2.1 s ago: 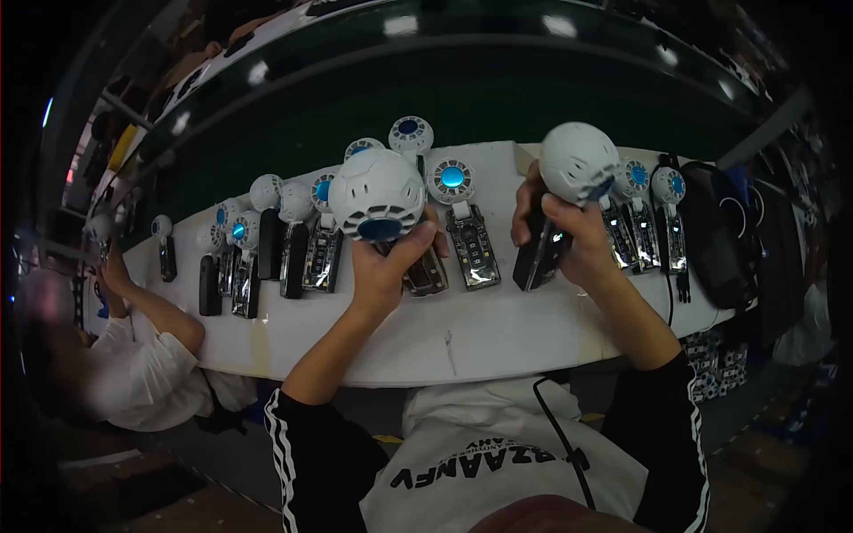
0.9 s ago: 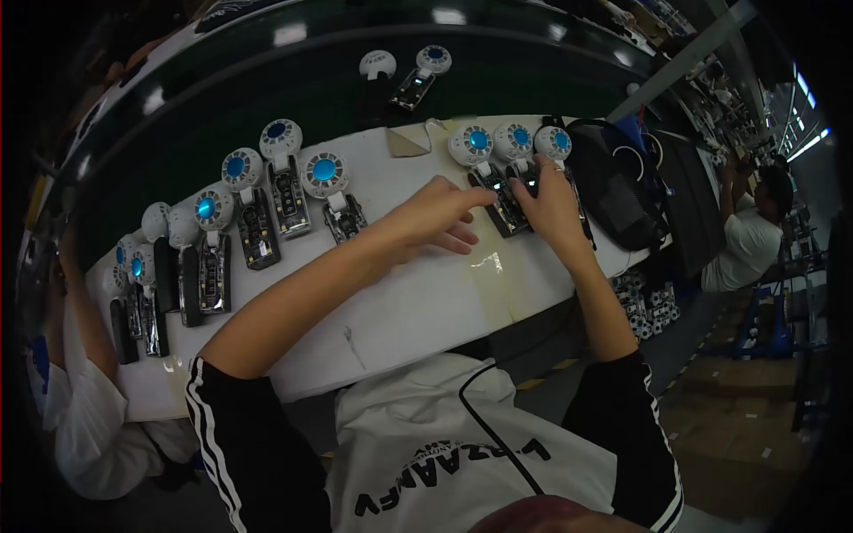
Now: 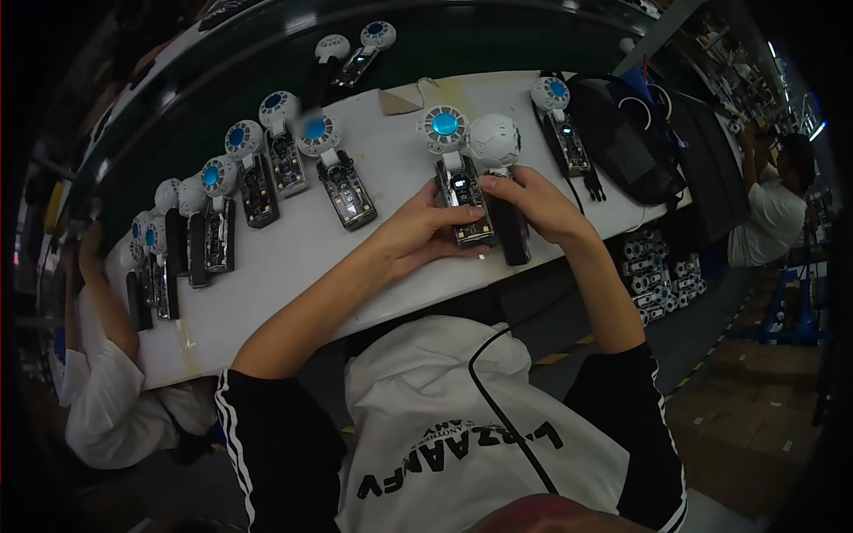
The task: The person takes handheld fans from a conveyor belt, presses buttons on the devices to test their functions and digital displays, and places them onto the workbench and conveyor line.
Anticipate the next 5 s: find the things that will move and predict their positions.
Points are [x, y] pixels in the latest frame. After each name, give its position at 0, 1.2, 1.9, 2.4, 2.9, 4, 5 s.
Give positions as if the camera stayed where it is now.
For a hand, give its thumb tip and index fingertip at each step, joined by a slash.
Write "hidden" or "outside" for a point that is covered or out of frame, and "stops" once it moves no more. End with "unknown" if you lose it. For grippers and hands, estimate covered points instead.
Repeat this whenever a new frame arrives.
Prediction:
white and black handheld fan: [456, 176] [139, 392] [177, 320] [177, 336] [166, 407] [193, 349] [157, 329]
white and black handheld fan: [501, 184] [643, 227] [564, 161] [621, 187] [609, 202] [578, 195] [621, 208]
left hand: [481, 218]/[476, 190] [101, 423]/[115, 387] [131, 316]/[158, 305] [174, 298]/[184, 307] [107, 368]/[113, 347] [159, 307]/[157, 295] [126, 319]/[136, 307]
right hand: [489, 177]/[483, 188] [687, 201]/[673, 200] [581, 154]/[584, 165] [643, 167]/[637, 173] [647, 182]/[634, 181] [634, 177]/[606, 160] [675, 162]/[620, 123]

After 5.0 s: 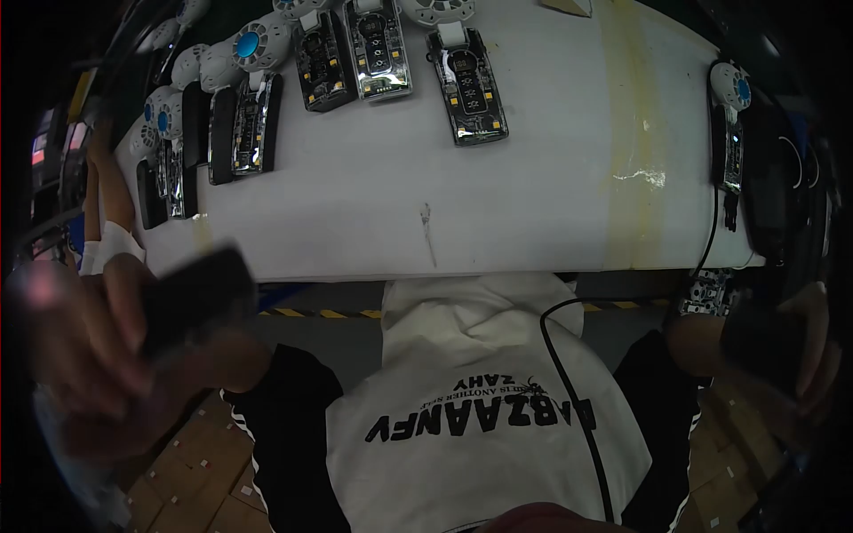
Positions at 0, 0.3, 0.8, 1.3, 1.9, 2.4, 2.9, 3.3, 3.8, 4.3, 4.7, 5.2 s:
white and black handheld fan: [153, 320] [113, 385] outside outside outside outside outside hidden hidden hidden hidden hidden
white and black handheld fan: [780, 349] [777, 250] outside outside outside stops
white and black handheld fan: [730, 125] [730, 125] [730, 125] [730, 125] [730, 125] [730, 125] [729, 109] [754, 128] hidden [697, 98] [653, 76] [667, 60]
white and black handheld fan: hidden hidden outside outside outside [683, 59] [589, 260] [611, 259] [614, 279] [581, 271] [570, 279] [606, 156]
left hand: [105, 408]/[110, 366] [105, 390]/[101, 352] unknown

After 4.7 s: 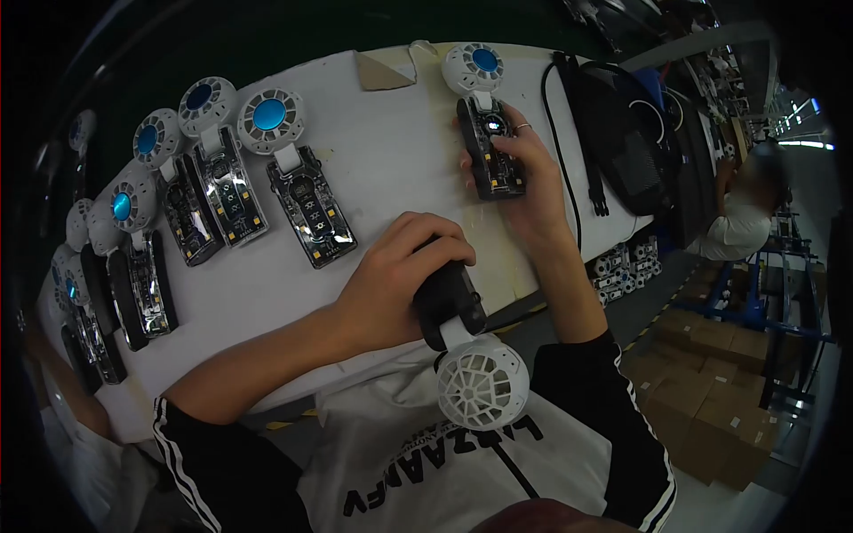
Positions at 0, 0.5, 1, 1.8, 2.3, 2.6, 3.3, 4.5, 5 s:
white and black handheld fan: [485, 120] [496, 98] [500, 110] [518, 108] [519, 108] [520, 108] [541, 130] stops
white and black handheld fan: [461, 340] [456, 221] [443, 203] [442, 196] [443, 200] [443, 199] [427, 231] [358, 218] [360, 218]
white and black handheld fan: hidden hidden hidden outside outside outside outside [459, 179] [463, 172]
left hand: [461, 299]/[464, 260] [471, 298]/[443, 224] [437, 268]/[432, 206] [438, 255]/[433, 208] [441, 258]/[432, 215] [441, 259]/[431, 215] [399, 326]/[389, 265] [371, 290]/[364, 222] [373, 294]/[361, 220]
right hand: [496, 134]/[487, 106] [509, 142]/[506, 91] [511, 142]/[509, 95] [523, 134]/[527, 96] [525, 133]/[529, 95] [526, 133]/[532, 95] outside [470, 248]/[471, 187] [473, 241]/[470, 183]

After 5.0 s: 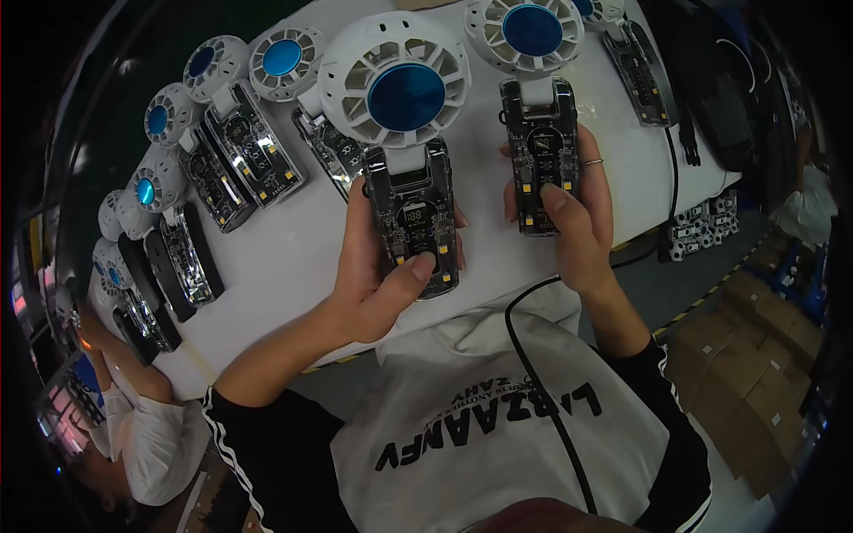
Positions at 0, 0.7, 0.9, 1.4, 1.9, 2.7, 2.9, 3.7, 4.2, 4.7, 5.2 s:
white and black handheld fan: [407, 163] [416, 166] [418, 166] [417, 165] [424, 168] [426, 169] [426, 169] [439, 167] hidden hidden hidden
white and black handheld fan: hidden hidden hidden hidden [159, 46] [159, 46] [159, 46] [159, 46] [159, 46] [89, 138] [70, 176]
left hand: [426, 255]/[409, 164] [430, 260]/[409, 164] [430, 259]/[407, 162] [434, 259]/[407, 165] [432, 262]/[419, 181] [434, 262]/[409, 170] [437, 264]/[408, 166] [435, 275]/[409, 165] unknown
right hand: [551, 190]/[545, 115] [545, 187]/[550, 116] [544, 188]/[549, 118] [544, 189]/[546, 117] [546, 191]/[544, 119] [547, 192]/[545, 117] [548, 192]/[545, 118] [556, 209]/[558, 120] unknown

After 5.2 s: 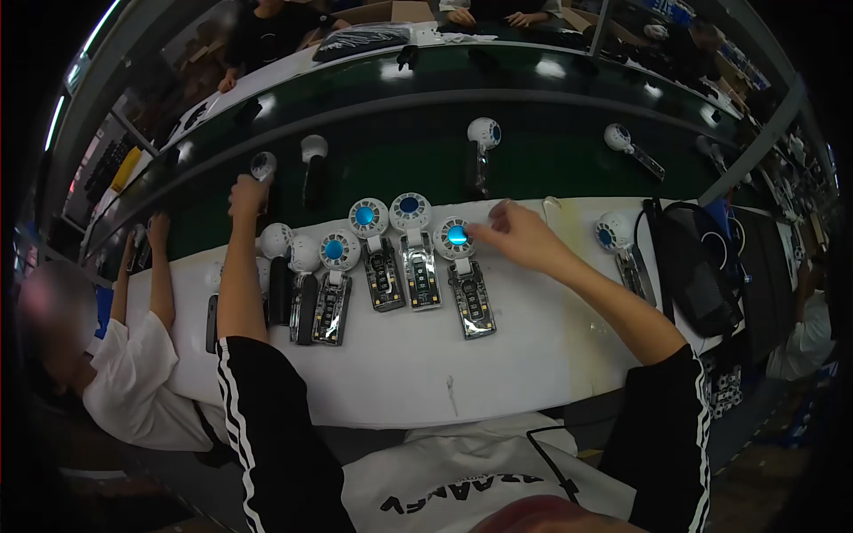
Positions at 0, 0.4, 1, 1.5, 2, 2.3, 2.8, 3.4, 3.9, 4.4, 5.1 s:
white and black handheld fan: [261, 180] [267, 171] [455, 241] [469, 256] stops
white and black handheld fan: [465, 276] [482, 258] [531, 258] [528, 254] [528, 254] [528, 254] [523, 255] [518, 256] stops
left hand: [271, 177]/[254, 184] [274, 176]/[269, 188] [455, 275]/[464, 259] [480, 294]/[481, 273] [478, 298]/[478, 274] [478, 298]/[478, 274] [479, 298]/[478, 273] [479, 298]/[476, 271] [479, 299]/[477, 270] [477, 298]/[475, 268] [476, 305]/[476, 267]
right hand: [469, 234]/[497, 219] [472, 284]/[489, 263] [537, 282]/[529, 252] [532, 290]/[533, 242] stops

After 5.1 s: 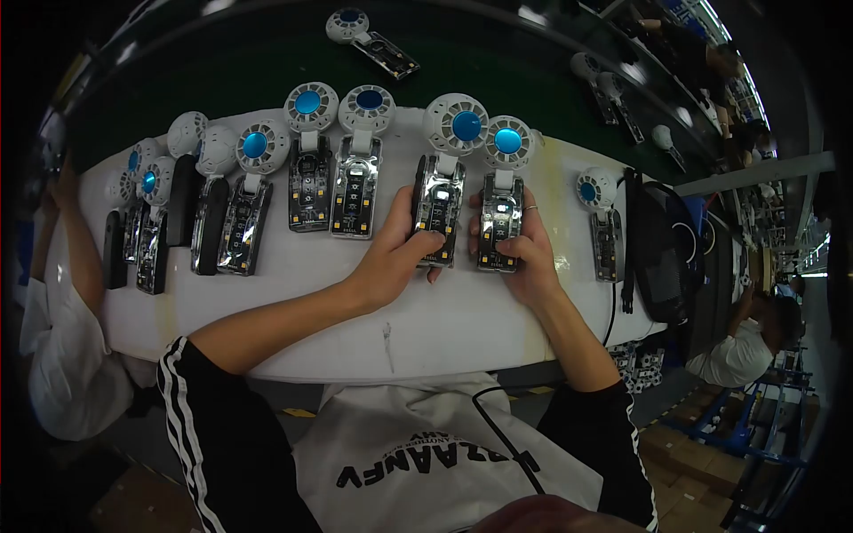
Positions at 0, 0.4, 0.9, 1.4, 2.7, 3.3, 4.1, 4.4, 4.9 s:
white and black handheld fan: [445, 179] [481, 187] hidden [375, 27] [283, 35] stops
white and black handheld fan: [504, 193] [581, 237] hidden [447, 39] [371, 38] stops
white and black handheld fan: [369, 43] [369, 43] [369, 43] [369, 43] [440, 140] [443, 160] stops
white and black handheld fan: [594, 87] [594, 87] [594, 87] [594, 87] [540, 170] [515, 154] [522, 160] stops
left hand: [437, 242]/[440, 191] [473, 247]/[461, 171] unknown
right hand: [503, 249]/[503, 179] [536, 223]/[537, 181] unknown

